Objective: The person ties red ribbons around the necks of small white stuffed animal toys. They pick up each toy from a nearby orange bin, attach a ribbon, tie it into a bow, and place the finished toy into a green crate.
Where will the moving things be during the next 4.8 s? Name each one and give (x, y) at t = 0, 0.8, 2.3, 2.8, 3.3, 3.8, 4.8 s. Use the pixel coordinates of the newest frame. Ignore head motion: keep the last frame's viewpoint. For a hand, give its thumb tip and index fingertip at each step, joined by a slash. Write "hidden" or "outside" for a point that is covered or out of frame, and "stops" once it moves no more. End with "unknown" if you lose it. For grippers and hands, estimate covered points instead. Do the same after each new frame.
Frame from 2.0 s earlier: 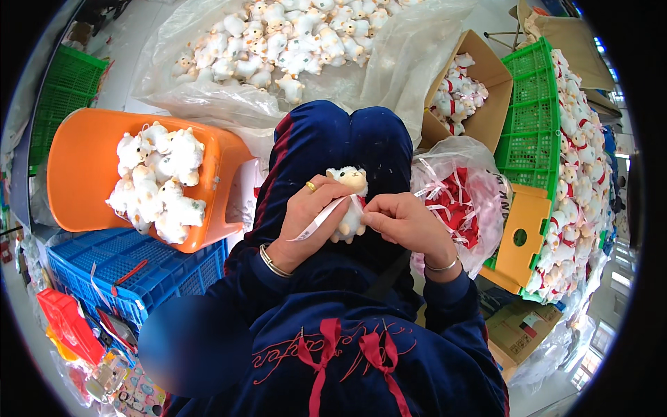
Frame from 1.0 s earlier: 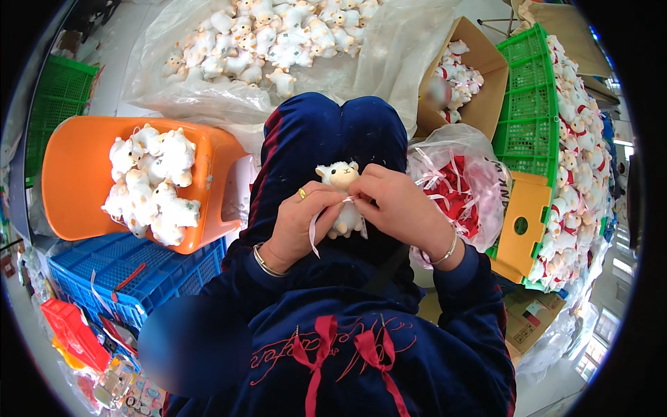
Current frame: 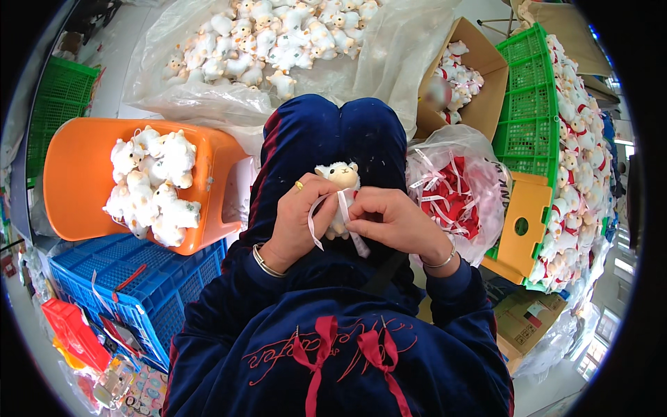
white plush lamb: (339, 199) (341, 200) (337, 201) (336, 203) (342, 203) (348, 202) (354, 200)
red cape with pink ribbon: (343, 197) (348, 199) (337, 217) (340, 200) (344, 200) (357, 196) (362, 194)
left hand: (335, 197)/(335, 192) (343, 206)/(344, 199) (337, 220)/(344, 209) (335, 206)/(332, 203) (342, 205)/(341, 203) (353, 201)/(356, 191) (352, 199)/(356, 195)
right hand: (353, 228)/(353, 220) (357, 204)/(351, 198) (341, 209)/(345, 198) (344, 203)/(347, 196) (351, 201)/(355, 200) (362, 195)/(366, 195) (380, 186)/(386, 186)

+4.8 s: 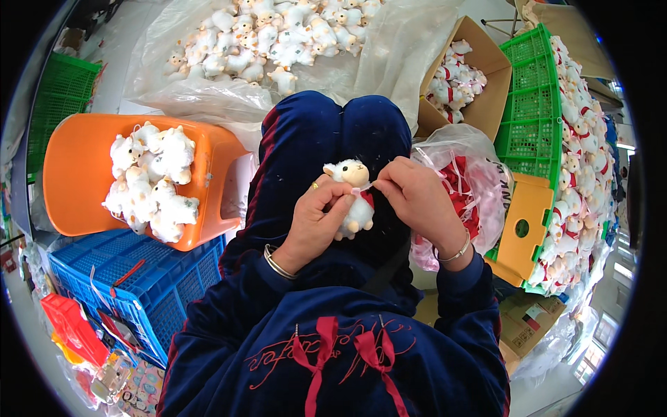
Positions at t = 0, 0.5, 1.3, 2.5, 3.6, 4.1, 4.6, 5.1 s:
white plush lamb: (352, 199) (356, 200) (362, 199) (369, 199) (365, 199) stops
red cape with pink ribbon: (361, 193) (367, 195) (377, 198) (383, 207) (378, 198) stops
left hand: (350, 197)/(355, 194) (357, 200)/(359, 197) (369, 197)/(370, 195) (373, 212)/(378, 207) (371, 201)/(369, 200) (368, 203)/(366, 199) (365, 205)/(365, 199) (362, 208)/(358, 203)
right hand: (379, 185)/(385, 185) (385, 195)/(379, 218) (380, 209)/(378, 213) (384, 197)/(385, 197) (380, 205)/(382, 198) (377, 204)/(380, 197) (375, 204)/(379, 198) (382, 205)/(384, 195)

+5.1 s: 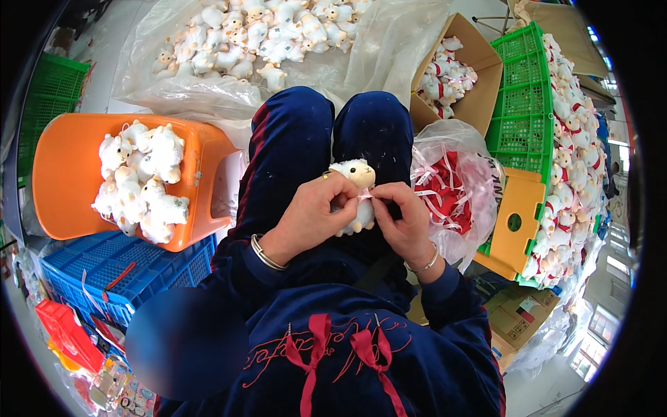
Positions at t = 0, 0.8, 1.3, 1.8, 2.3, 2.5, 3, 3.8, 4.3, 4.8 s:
red cape with pink ribbon: (366, 194) (362, 193) (364, 194) (351, 199) stops
left hand: (354, 204)/(350, 199) (349, 194)/(341, 194) (355, 195)/(347, 193) (338, 199)/(333, 204) (351, 200)/(331, 201) (352, 203)/(336, 204) (340, 212)/(334, 212) (347, 203)/(332, 208) (347, 200)/(337, 205) (340, 199)/(338, 200)
right hand: (375, 200)/(377, 191) (388, 198)/(381, 181) (371, 194)/(367, 196) (370, 190)/(367, 202) (370, 194)/(360, 199) (368, 196)/(362, 199) (366, 196)/(363, 200) (366, 197)/(360, 204) (360, 197)/(360, 204) (368, 194)/(362, 202)

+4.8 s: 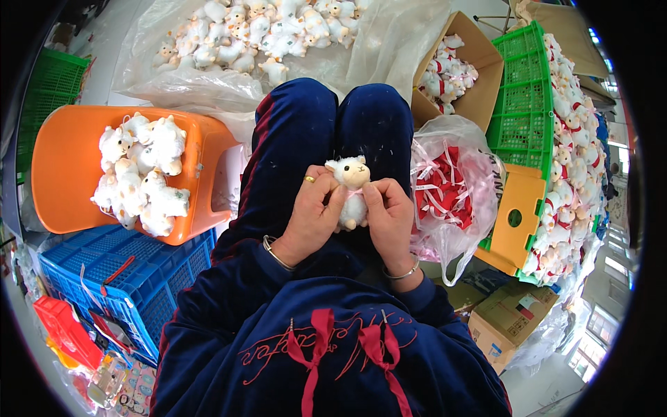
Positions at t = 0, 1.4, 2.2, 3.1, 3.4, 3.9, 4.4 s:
white plush lamb: (350, 194) (368, 190) (362, 178) (361, 173) (359, 167) (377, 162) (374, 166)
red cape with pink ribbon: (353, 192) (382, 199) (357, 188) (358, 172) (360, 168) (378, 155) (372, 154)
left hand: (343, 192)/(341, 192) (358, 205)/(350, 200) (356, 218)/(348, 163) (354, 204)/(345, 154) (368, 205)/(348, 156) (372, 200)/(363, 163) (368, 195)/(359, 176)
right hand: (371, 186)/(365, 194) (362, 203)/(368, 178) (370, 216)/(375, 170) (366, 217)/(381, 186) (362, 209)/(388, 169) (380, 198)/(398, 160) (374, 202)/(395, 162)

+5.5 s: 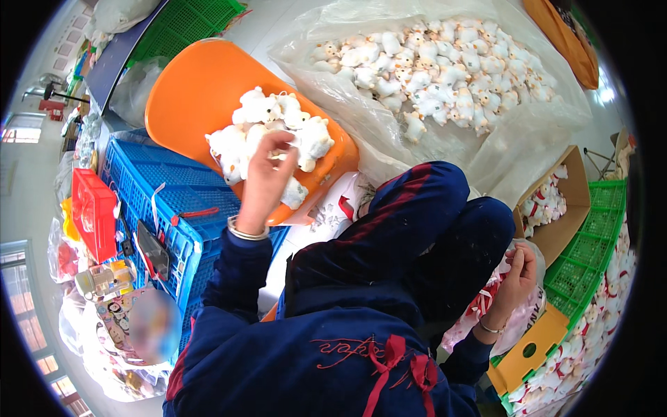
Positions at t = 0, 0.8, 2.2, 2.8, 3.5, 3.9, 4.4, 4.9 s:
pair of white plush lambs: hidden (224, 138) (397, 259) (406, 280) stops
white plush lamb: hidden hidden hidden (309, 130) (258, 104) (263, 97) (219, 43) (451, 247)
white plush lamb: hidden hidden hidden hidden hidden hidden (217, 70) (446, 313)
red cape with pink ribbon: hidden hidden hidden hidden hidden (486, 300) (529, 319) (545, 362)
left hand: (299, 155)/(293, 140) (226, 147)/(213, 142) (367, 301)/(388, 275) (325, 151)/(303, 125) (257, 118)/(256, 95) (257, 110)/(256, 94) (212, 61)/(211, 54) (410, 309)/(442, 286)
right hand: (516, 250)/(513, 248) (482, 230)/(477, 230) (492, 248)/(487, 245) (506, 283)/(503, 280) (515, 302)/(513, 301) (484, 301)/(489, 298) (537, 328)/(537, 324) (561, 371)/(570, 360)

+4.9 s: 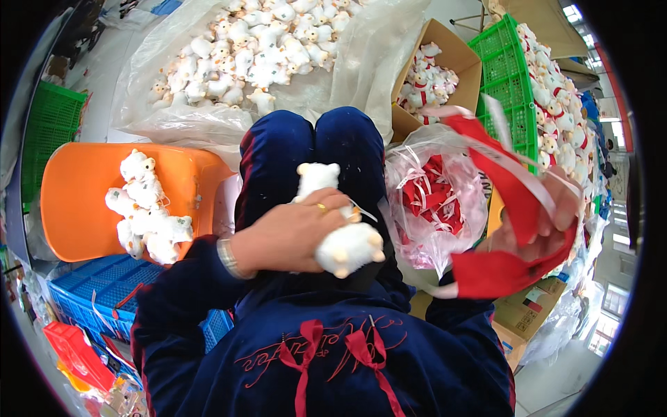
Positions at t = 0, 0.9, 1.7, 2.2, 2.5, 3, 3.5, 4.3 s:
white plush lamb: (318, 186) (333, 225) (327, 225) (327, 214) (331, 227) (329, 217) (359, 199) (325, 179)
white plush lamb: (350, 249) (349, 268) stops
red cape with pink ribbon: (516, 224) (311, 165) (302, 155) (314, 152) (329, 173) (311, 156) (345, 169) (347, 161)
left hand: (329, 265)/(344, 225) (310, 181)/(301, 170) (282, 155)/(287, 148) (307, 167)/(306, 160) (318, 187)/(318, 180) (301, 161)/(299, 157) (348, 223)/(343, 185) (329, 189)/(333, 169)
right hand: (546, 220)/(548, 203) (325, 174)/(321, 168) (333, 237)/(332, 195) (342, 195)/(337, 173) (339, 228)/(332, 198) (347, 241)/(346, 203) (354, 203)/(366, 176) (355, 166)/(361, 165)

